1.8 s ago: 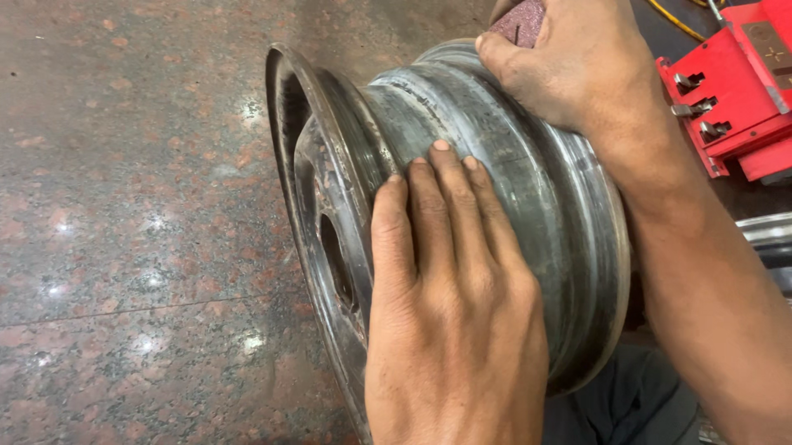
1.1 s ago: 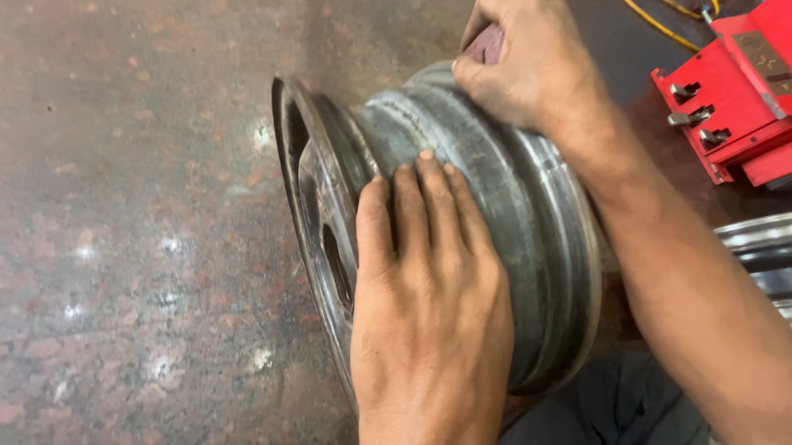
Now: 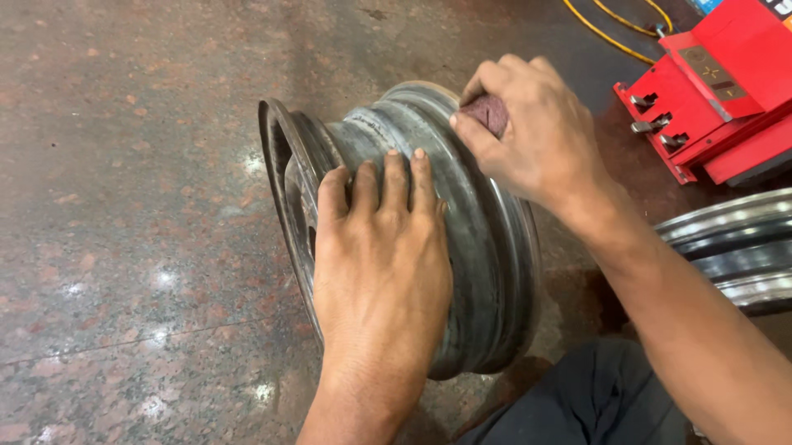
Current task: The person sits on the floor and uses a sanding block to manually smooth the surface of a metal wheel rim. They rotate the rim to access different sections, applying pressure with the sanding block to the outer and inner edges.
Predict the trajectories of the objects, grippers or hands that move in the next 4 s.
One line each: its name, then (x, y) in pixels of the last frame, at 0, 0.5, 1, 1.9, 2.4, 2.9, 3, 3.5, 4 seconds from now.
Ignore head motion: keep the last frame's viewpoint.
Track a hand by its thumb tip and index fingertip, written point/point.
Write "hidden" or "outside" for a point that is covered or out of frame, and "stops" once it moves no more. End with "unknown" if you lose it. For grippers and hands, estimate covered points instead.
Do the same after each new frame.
dull grey steel wheel rim: (402, 232) (402, 230) (401, 228) (428, 241) (406, 251) stops
folded maroon sandpaper: (486, 115) (469, 89) (526, 163) hidden hidden (467, 127) (496, 203) (471, 160) (498, 219)
left hand: (429, 213)/(407, 153) (423, 238)/(412, 155) (418, 227)/(405, 154) (438, 198)/(444, 200) (462, 229)/(421, 154) (457, 218)/(411, 148) (456, 216)/(409, 148) (448, 204)/(406, 144) (395, 180)/(379, 150)
right hand: (463, 123)/(483, 110) (445, 105)/(460, 80) (495, 158)/(519, 151) unknown

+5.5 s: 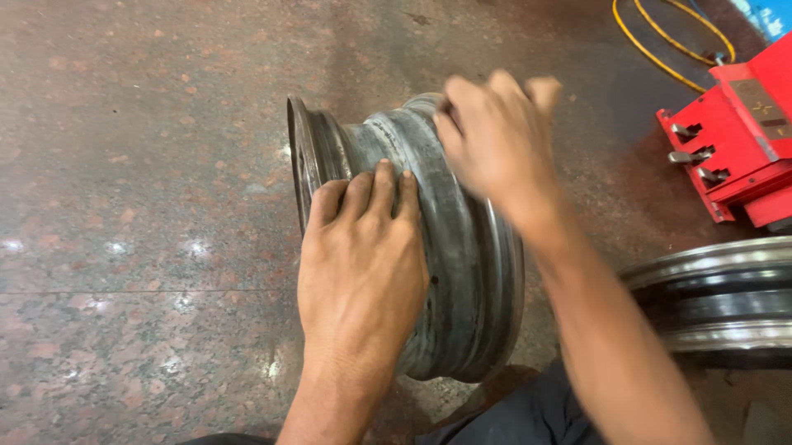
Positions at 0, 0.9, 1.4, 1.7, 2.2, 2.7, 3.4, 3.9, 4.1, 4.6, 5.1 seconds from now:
dull grey steel wheel rim: (408, 241) (413, 243) (407, 241) (407, 231) (403, 229) (406, 223) (412, 228) (411, 227) (410, 227) (401, 221) (392, 214)
folded maroon sandpaper: (453, 117) (456, 110) (490, 207) (500, 244) (488, 236) (499, 258) (470, 123) (477, 142) (477, 172) (483, 196) (480, 207)
left hand: (403, 225)/(396, 170) (404, 227)/(399, 171) (396, 179)/(387, 155) (393, 152)/(377, 161) (393, 139)/(376, 157) (394, 135)/(375, 155) (399, 149)/(385, 154) (388, 144)/(382, 159) (392, 144)/(380, 160) (388, 127)/(367, 152) (382, 115)/(358, 120)
right hand: (442, 121)/(451, 122) (442, 117)/(451, 121) (467, 192)/(480, 190) (475, 208)/(491, 213) (468, 201)/(480, 209) (475, 221)/(488, 219) (448, 130)/(461, 131) (458, 143)/(471, 143) (463, 164)/(477, 166) (461, 186)/(477, 187) (457, 183)/(471, 181)

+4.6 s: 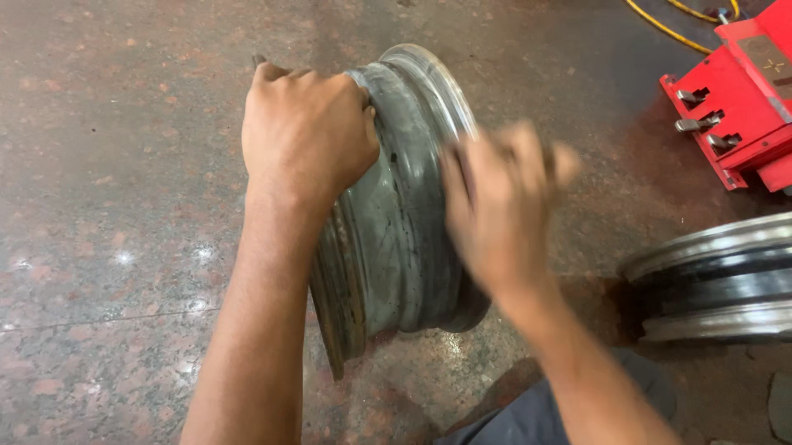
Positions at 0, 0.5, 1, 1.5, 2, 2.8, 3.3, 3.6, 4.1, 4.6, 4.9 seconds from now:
dull grey steel wheel rim: (381, 200) (374, 195) (373, 196) (377, 194) (388, 202) (396, 204) (398, 216) (389, 214) (384, 216) (392, 212) (400, 210)
folded maroon sandpaper: (463, 167) (461, 179) (463, 197) (485, 218) (497, 191) (482, 116) (472, 106) (495, 184) (501, 181) (503, 281) (488, 106)
left hand: (358, 104)/(340, 132) (352, 93)/(329, 101) (349, 88)/(328, 95) (345, 89)/(328, 104) (352, 110)/(342, 129) (355, 121)/(351, 135) (372, 149)/(368, 160) (376, 158)/(374, 158) (382, 191)/(378, 155) (370, 130)/(363, 149) (375, 126)/(363, 146)
right hand: (440, 159)/(456, 158) (435, 156)/(449, 152) (446, 169)/(454, 169) (460, 179)/(472, 184) (463, 163)/(480, 162) (465, 122)/(494, 121) (455, 114)/(475, 108) (476, 172)/(494, 172) (470, 164)/(496, 172) (476, 242)/(503, 255) (459, 132)/(480, 122)

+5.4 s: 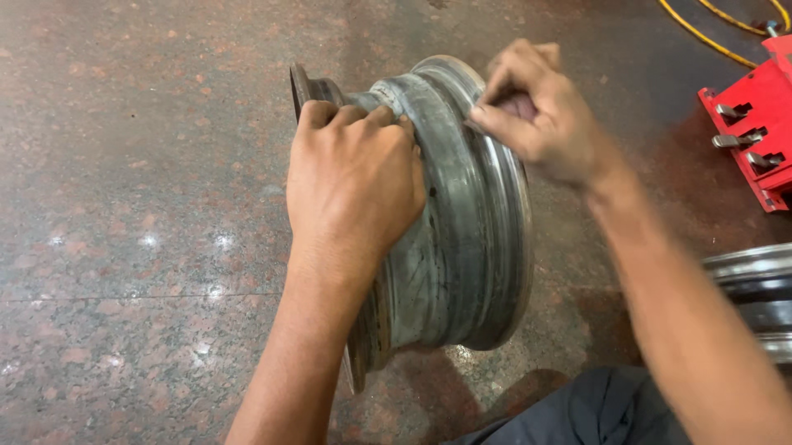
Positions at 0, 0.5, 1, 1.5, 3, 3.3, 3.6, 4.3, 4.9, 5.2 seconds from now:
dull grey steel wheel rim: (418, 216) (417, 222) (418, 223) (412, 209) (398, 252) (399, 257) (396, 248) (438, 253) (454, 257) (441, 251)
folded maroon sandpaper: (517, 108) (505, 115) (482, 57) (556, 235) (541, 175) (502, 139) (530, 155) (546, 142) (480, 119) (558, 144)
left hand: (399, 141)/(387, 159) (405, 144)/(391, 156) (409, 143)/(394, 155) (356, 287)/(297, 249) (460, 220)/(404, 71) (464, 242)/(397, 91) (412, 225)/(335, 88) (474, 237)/(423, 110) (491, 235)/(443, 111) (468, 229)/(418, 119)
right hand: (482, 133)/(503, 129) (468, 130)/(465, 81) (467, 62)/(472, 40) (570, 217)/(573, 191) (513, 183)/(539, 166) (466, 151)/(496, 131) (494, 166)/(516, 149) (507, 161)/(530, 141) (475, 152)/(492, 116) (524, 171)/(539, 145)

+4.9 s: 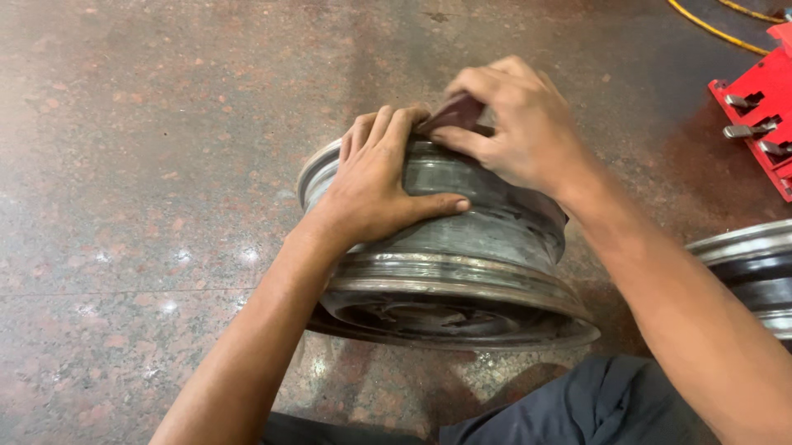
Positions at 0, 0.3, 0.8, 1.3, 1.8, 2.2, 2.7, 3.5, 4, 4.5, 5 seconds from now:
dull grey steel wheel rim: (436, 237) (424, 232) (430, 233) (419, 234) (410, 234) (401, 232) (400, 232) (394, 231) (401, 230) (391, 232) (390, 237)
folded maroon sandpaper: (455, 115) (527, 133) (478, 112) (440, 113) (416, 113) (473, 117) (485, 116) (504, 124) (501, 115) (508, 120) (532, 141)
left hand: (466, 215)/(420, 110) (446, 210)/(399, 119) (431, 215)/(376, 122) (421, 227)/(363, 129) (407, 228)/(349, 132) (404, 226)/(347, 126) (397, 227)/(350, 134) (374, 225)/(332, 134) (377, 225)/(340, 131) (378, 222)/(342, 129) (343, 228)/(314, 139)
right hand: (453, 145)/(465, 112) (498, 158)/(512, 136) (460, 143)/(468, 129) (435, 147)/(441, 122) (425, 144)/(429, 103) (455, 148)/(465, 108) (467, 150)/(478, 110) (463, 146)/(478, 107) (460, 140)/(466, 115) (471, 139)/(478, 119) (503, 156)/(510, 132)

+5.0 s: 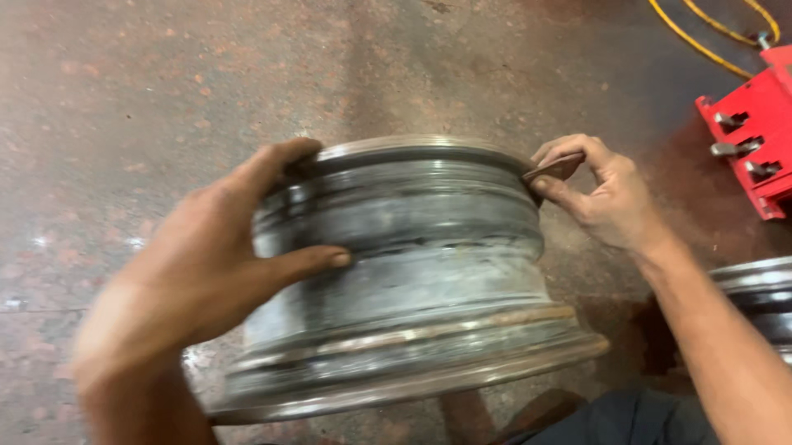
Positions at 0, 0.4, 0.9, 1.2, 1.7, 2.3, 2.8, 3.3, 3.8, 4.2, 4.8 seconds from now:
folded maroon sandpaper: (557, 169) (492, 130) (474, 147) (384, 143) (513, 148) (458, 136) (460, 138) (429, 131) (414, 131) (428, 138) (383, 148)
left hand: (346, 265)/(312, 154) (377, 266)/(303, 142) (365, 262)/(295, 150) (378, 267)/(303, 149) (383, 262)/(308, 146) (376, 263)/(311, 154) (375, 263)/(315, 148) (383, 261)/(317, 146) (370, 264)/(309, 146) (370, 268)/(306, 147) (393, 261)/(326, 140)
right hand: (523, 184)/(532, 158) (455, 164)/(464, 123) (430, 169)/(438, 142) (391, 172)/(395, 131) (480, 164)/(498, 135) (432, 161)/(447, 129) (438, 164)/(454, 132) (422, 159)/(435, 125) (424, 157)/(424, 128) (433, 165)/(425, 145) (391, 171)/(384, 151)

